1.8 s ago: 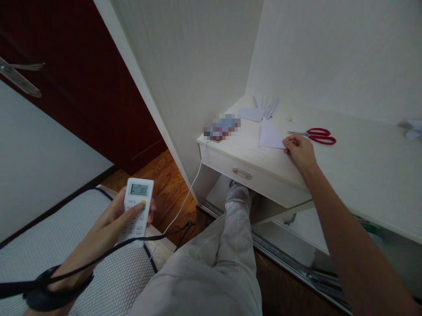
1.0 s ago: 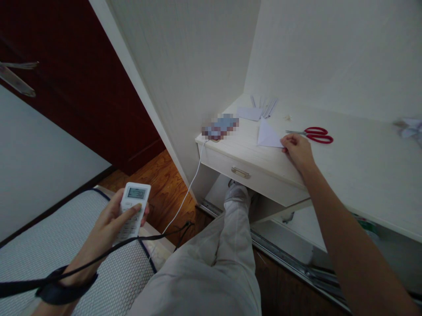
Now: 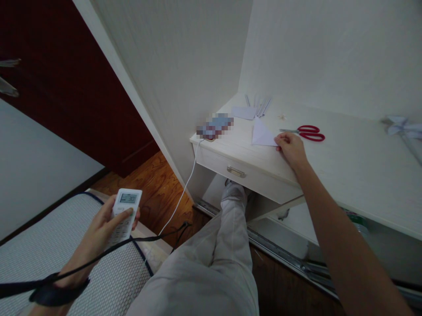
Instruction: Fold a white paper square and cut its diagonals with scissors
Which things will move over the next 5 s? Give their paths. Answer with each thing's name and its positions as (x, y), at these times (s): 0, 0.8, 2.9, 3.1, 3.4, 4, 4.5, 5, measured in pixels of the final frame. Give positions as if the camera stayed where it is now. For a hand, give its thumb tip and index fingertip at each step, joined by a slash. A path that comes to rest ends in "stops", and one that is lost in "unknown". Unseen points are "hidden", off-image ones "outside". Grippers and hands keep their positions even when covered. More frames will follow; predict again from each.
creased white paper square: (262, 135) (262, 135) (262, 135) (262, 135) (262, 135) (269, 142) stops
right hand: (275, 139)/(276, 141) (276, 139)/(276, 141) (275, 139)/(275, 141) (277, 138)/(276, 140) (278, 136)/(278, 138) (279, 136)/(278, 137) (283, 135)/(281, 136) (287, 135)/(287, 137)

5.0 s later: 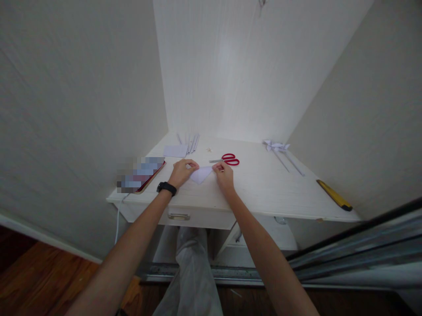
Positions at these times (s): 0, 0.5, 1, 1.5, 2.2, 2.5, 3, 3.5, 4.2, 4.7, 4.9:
creased white paper square: (201, 175) (201, 176) (203, 172) (205, 169) (207, 169) (209, 166) (207, 169) (206, 166) (202, 165) (202, 165) (202, 168)
left hand: (197, 167)/(198, 168) (199, 167)/(199, 169) (197, 166)/(196, 166) (195, 164)/(193, 165) (196, 164)/(194, 164) (199, 168)/(199, 158) (203, 173)/(204, 162) (202, 167)/(203, 160) (197, 158)/(199, 166) unknown

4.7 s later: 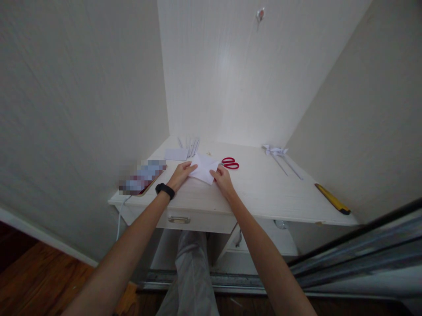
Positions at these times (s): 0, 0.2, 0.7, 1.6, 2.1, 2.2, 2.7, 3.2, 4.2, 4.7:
creased white paper square: (204, 168) (204, 171) (203, 172) (201, 172) (201, 172) (201, 171) (199, 172) (195, 167) (193, 164) (205, 153)
right hand: (210, 171)/(209, 169) (209, 172)/(208, 168) (207, 173)/(206, 170) (207, 172)/(205, 169) (209, 171)/(207, 170) (208, 171)/(207, 171) (206, 172)/(205, 172) (205, 173)/(208, 178) (221, 168)/(218, 168) (234, 164)/(228, 160)

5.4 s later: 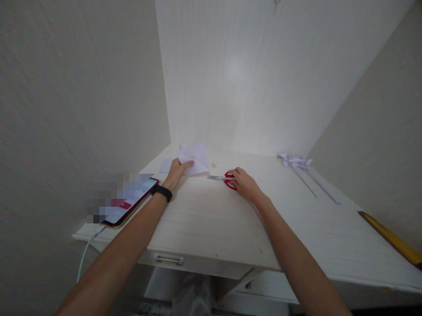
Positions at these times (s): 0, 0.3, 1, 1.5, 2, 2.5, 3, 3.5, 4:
creased white paper square: (194, 160) (192, 157) (188, 152) (193, 152) (193, 149) (197, 149) stops
red-handled scissors: (226, 179) (232, 171) (222, 171) (217, 177) stops
left hand: (195, 161)/(193, 159) (192, 160)/(189, 154) (187, 154)/(185, 152) (188, 154)/(187, 153) (185, 152)/(186, 152) (187, 151)/(189, 155) stops
right hand: (231, 182)/(228, 175) (235, 174)/(232, 168) (214, 168)/(216, 172) (209, 172)/(212, 178) (207, 174)/(210, 179) stops

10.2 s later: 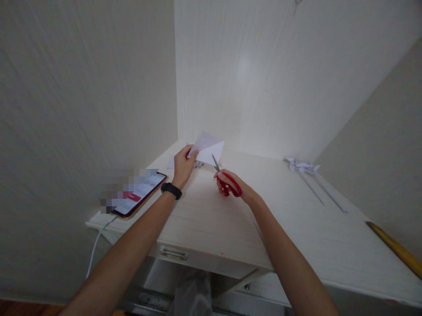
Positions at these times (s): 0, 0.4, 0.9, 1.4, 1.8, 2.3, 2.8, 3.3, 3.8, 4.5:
creased white paper square: (206, 148) (206, 148) (207, 148) (207, 147) (209, 143) (208, 128) (202, 126) stops
red-handled scissors: (224, 177) (224, 177) (224, 178) (224, 176) (224, 174) (220, 167) (225, 160) stops
left hand: (198, 151)/(200, 149) (199, 150)/(199, 149) (199, 149)/(199, 148) (199, 148)/(199, 147) (199, 142)/(198, 145) (202, 130)/(196, 137) (197, 133)/(198, 135) stops
right hand: (217, 173)/(215, 180) (216, 173)/(216, 180) (216, 173)/(216, 180) (217, 172)/(216, 178) (217, 170)/(215, 175) (214, 163)/(212, 165) (222, 157)/(217, 160) stops

